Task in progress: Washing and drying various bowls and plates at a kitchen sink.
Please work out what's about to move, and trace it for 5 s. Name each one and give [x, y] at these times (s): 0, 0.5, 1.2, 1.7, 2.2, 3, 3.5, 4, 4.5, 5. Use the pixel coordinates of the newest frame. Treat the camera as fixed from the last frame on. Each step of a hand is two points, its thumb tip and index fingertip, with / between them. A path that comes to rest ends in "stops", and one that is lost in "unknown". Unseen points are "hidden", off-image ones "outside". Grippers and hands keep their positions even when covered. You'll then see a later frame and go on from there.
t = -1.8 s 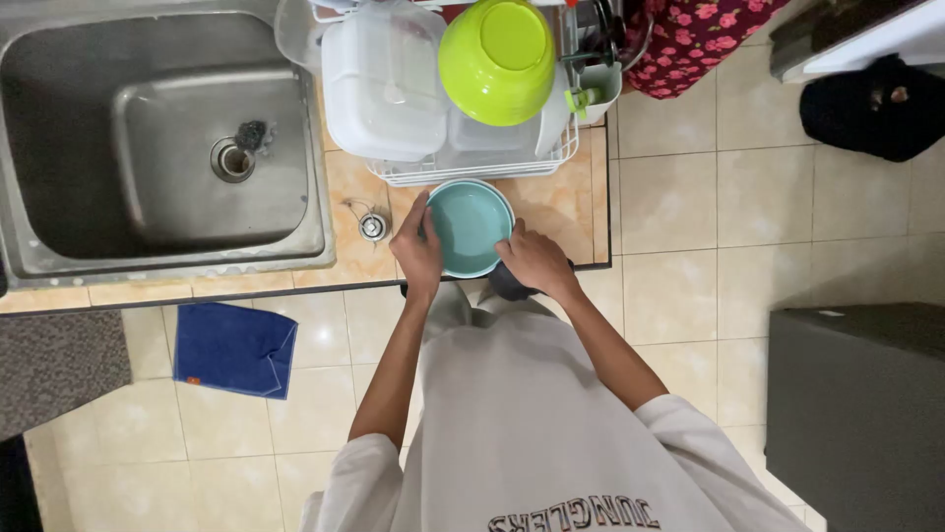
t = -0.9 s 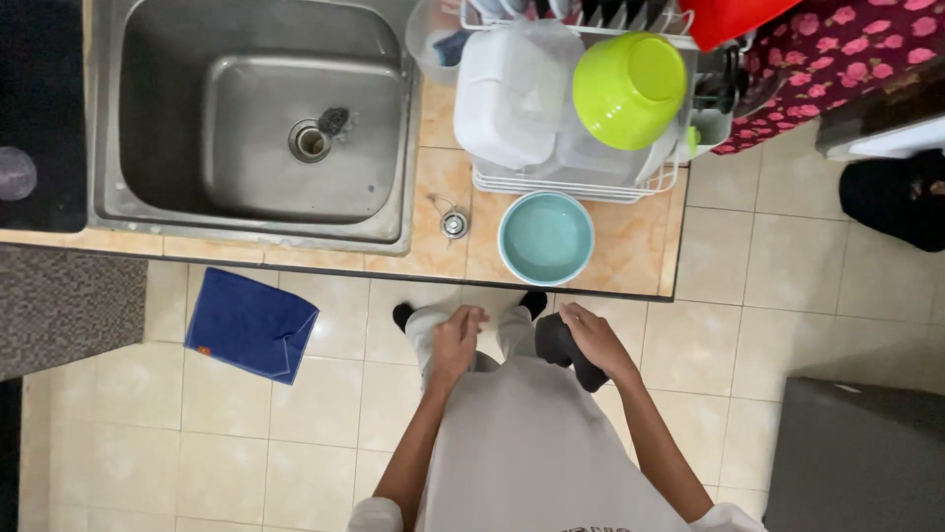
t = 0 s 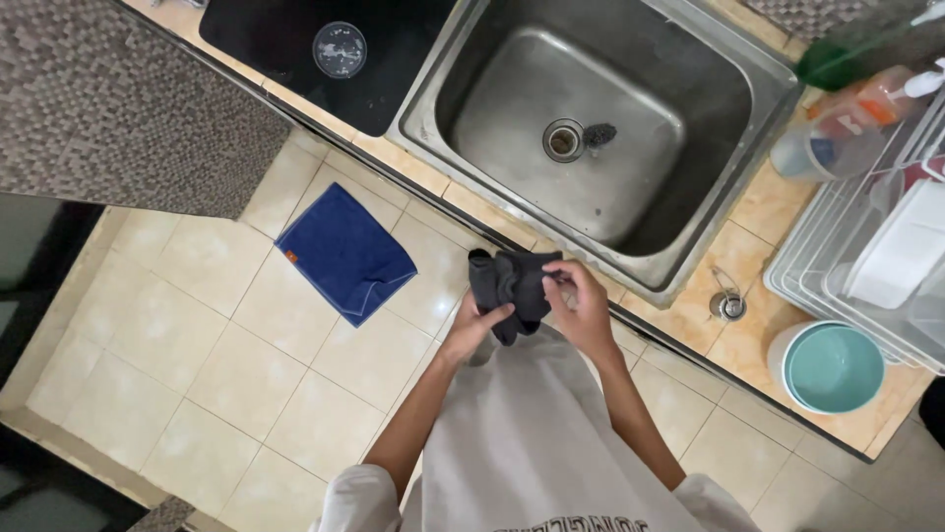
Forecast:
dark grey cloth: [511, 288] [441, 193] [399, 130] [408, 114] [413, 142] [451, 145] [425, 79] [478, 126] [537, 160] [544, 160]
stainless steel bowl: hidden outside outside outside outside outside [418, 64] [497, 149] [539, 171] [535, 190]
left hand: [512, 309]/[508, 286] [426, 200]/[435, 184] [402, 129]/[415, 131] [382, 122]/[420, 125] [393, 130]/[409, 137] outside [356, 51]/[355, 53] [439, 124]/[437, 127] [501, 139]/[506, 114] [496, 164]/[498, 152]
right hand: [545, 281]/[548, 267] [508, 170]/[525, 143] [394, 106]/[411, 82] [355, 130]/[362, 85] [409, 129]/[406, 104] [446, 177]/[442, 130] [418, 123]/[398, 66] [463, 176]/[441, 131] [521, 184]/[509, 135] [546, 180]/[540, 162]

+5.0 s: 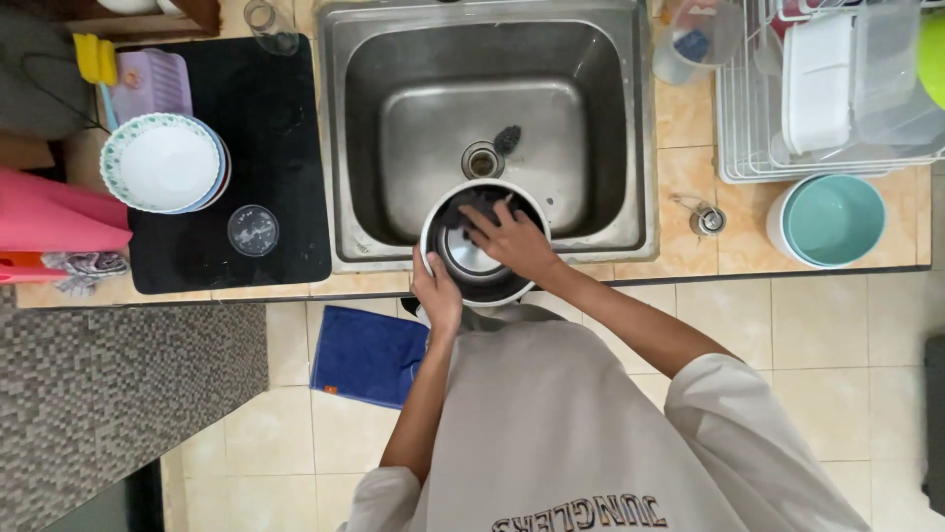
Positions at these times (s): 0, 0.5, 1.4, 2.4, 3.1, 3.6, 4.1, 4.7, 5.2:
dark grey cloth: [475, 222] [485, 246] [490, 203] [525, 278] [520, 195] [456, 256] [504, 295] [502, 234] [480, 255]
stainless steel bowl: [484, 242] [501, 242] [479, 232] [451, 263] [458, 228] [460, 295] [470, 238] [489, 257] [481, 272]
left hand: [432, 251]/[430, 236] [452, 246]/[448, 221] [430, 235]/[423, 221] [393, 247]/[384, 228] [438, 259]/[443, 244] [432, 258]/[461, 255] [397, 241]/[436, 225] [436, 262]/[469, 250] [414, 270]/[452, 249]
right hand: [487, 239]/[473, 225] [483, 233]/[480, 234] [521, 228]/[496, 213] [501, 261]/[514, 242] [533, 202]/[534, 183] [465, 299]/[456, 279] [521, 318]/[513, 319] [532, 264]/[506, 228] [494, 287]/[460, 264]

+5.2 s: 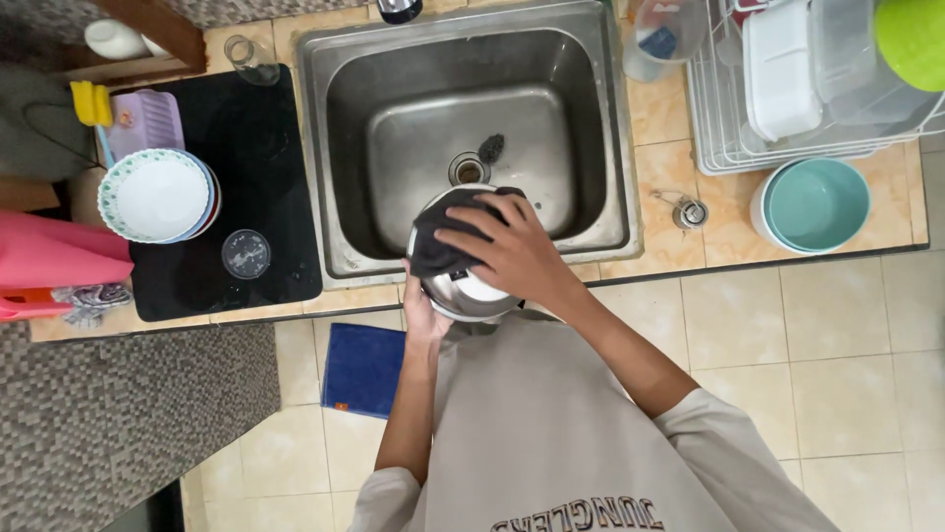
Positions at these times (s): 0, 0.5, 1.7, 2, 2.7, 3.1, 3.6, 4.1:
dark grey cloth: [455, 233] [486, 259] [484, 259] [473, 229] [438, 303] [484, 251] [471, 279] [477, 207]
stainless steel bowl: [468, 259] [462, 252] [456, 258] [448, 257] [431, 247] [407, 221] [418, 211] [402, 210]
left hand: [404, 260]/[440, 239] [393, 266]/[420, 241] [392, 259]/[421, 238] [392, 264]/[420, 245] [362, 257]/[399, 241] [409, 286]/[403, 274] [392, 278]/[394, 238] [353, 215]/[365, 208]
right hand: [472, 265]/[435, 242] [507, 280]/[495, 244] [496, 289]/[482, 263] [475, 260]/[469, 225] [451, 326]/[434, 302] [497, 222]/[485, 224] [460, 243]/[460, 239] [461, 210]/[479, 211]

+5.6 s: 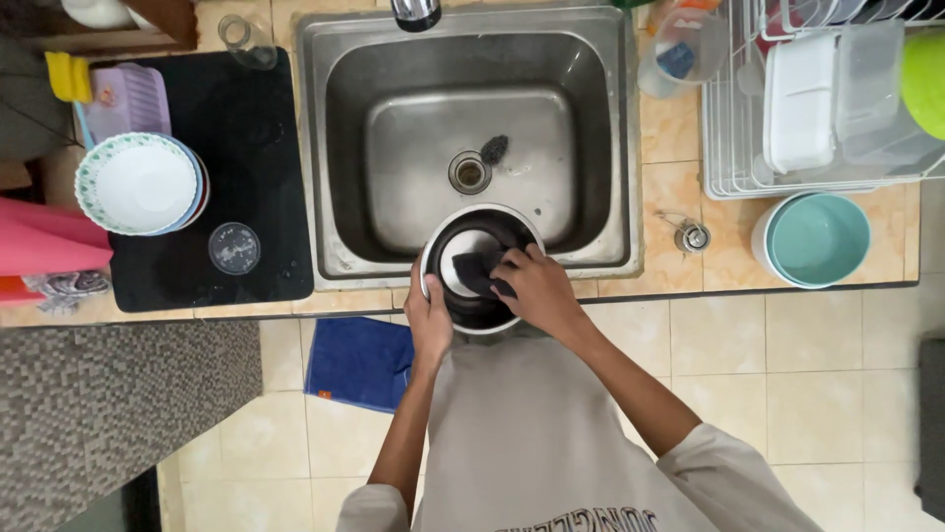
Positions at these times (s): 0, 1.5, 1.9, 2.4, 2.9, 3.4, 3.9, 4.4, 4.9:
stack of teal and white bowls: [815, 239] [815, 239] [815, 239] [815, 239] [815, 239] [790, 235] [841, 249] [911, 267] [841, 280]
dark grey cloth: [481, 269] outside outside outside outside stops
stainless steel bowl: [481, 269] [618, 346] [676, 342] [699, 323] [705, 318] [709, 337] [756, 329] [768, 302] [776, 267]
left hand: [429, 273]/[426, 251] [561, 306]/[555, 288] [604, 313]/[592, 295] [614, 313]/[610, 298] [627, 341]/[613, 324] [634, 365]/[623, 348] [671, 337]/[656, 323] [693, 296]/[682, 287] [702, 276]/[696, 267]
right hand: [496, 293]/[495, 281] [710, 414]/[678, 423] [823, 358]/[795, 365] [830, 216]/[839, 212] [839, 244]/[824, 241] [764, 249]/[749, 239] [820, 265]/[799, 247] [885, 281]/[857, 271] [821, 295]/[797, 278]

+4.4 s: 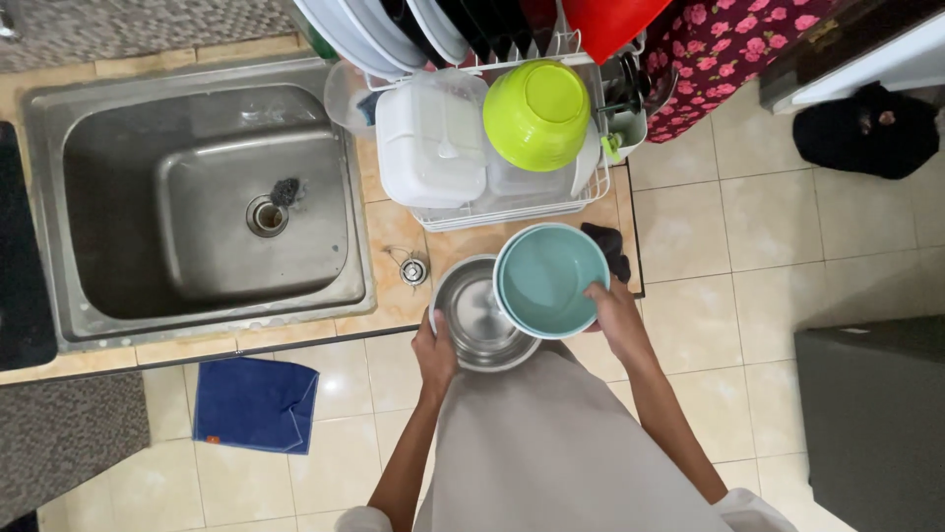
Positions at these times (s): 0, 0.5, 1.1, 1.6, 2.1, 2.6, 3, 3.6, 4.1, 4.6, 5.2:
stack of teal and white bowls: [552, 281] [509, 294] [494, 296] [513, 213] stops
dark grey cloth: [608, 248] [608, 248] [608, 248] [608, 248] [585, 290] outside outside outside outside outside outside
stainless steel bowl: [481, 315] [492, 280] [496, 284] [512, 216] stops
left hand: [438, 311]/[440, 300] [448, 290]/[451, 280] [482, 329]/[447, 285] [483, 333]/[446, 283] [451, 355]/[422, 329] [553, 383]/[526, 347] [422, 401]/[412, 396] [132, 531]/[124, 524] [43, 505]/[103, 423] [45, 398]/[70, 383] outside
right hand: [590, 288]/[581, 278] [543, 303]/[536, 286] [523, 290]/[539, 289] [549, 288]/[559, 275] [561, 275]/[581, 255] [568, 341]/[564, 307] [455, 378]/[456, 356] [209, 415]/[208, 383] [102, 276]/[87, 317] [117, 296]/[122, 288] [118, 236]/[129, 222]

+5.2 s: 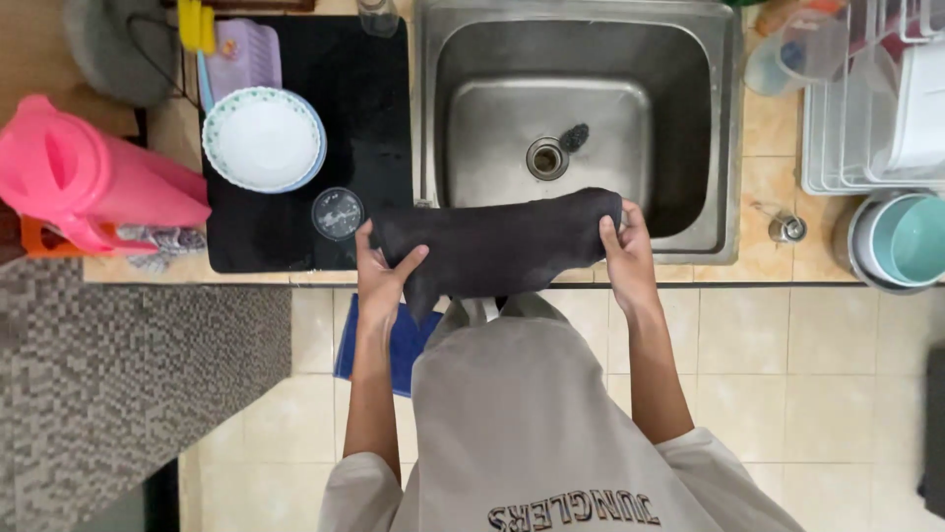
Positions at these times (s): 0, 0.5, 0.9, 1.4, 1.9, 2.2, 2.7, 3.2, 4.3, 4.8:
dark grey cloth: [495, 247] [509, 240] [521, 186] [554, 242] [607, 239] [629, 243] [653, 258] [683, 300] [621, 261] [601, 249]
left hand: [422, 248]/[392, 221] [431, 238]/[421, 218] [473, 207]/[460, 200] [552, 243]/[547, 234] [675, 321]/[684, 272] [619, 245]/[579, 206] [641, 266]/[618, 220] [629, 273]/[634, 292] [620, 305]/[616, 276] [248, 156]/[200, 168]
right hand: [602, 221]/[602, 207] [579, 244]/[604, 193] [574, 209]/[586, 204] [561, 249]/[550, 238] [645, 229]/[623, 213] [659, 248]/[653, 212] [684, 243]/[659, 232] [705, 298]/[732, 312] [612, 255]/[597, 241] [614, 235]/[596, 226]

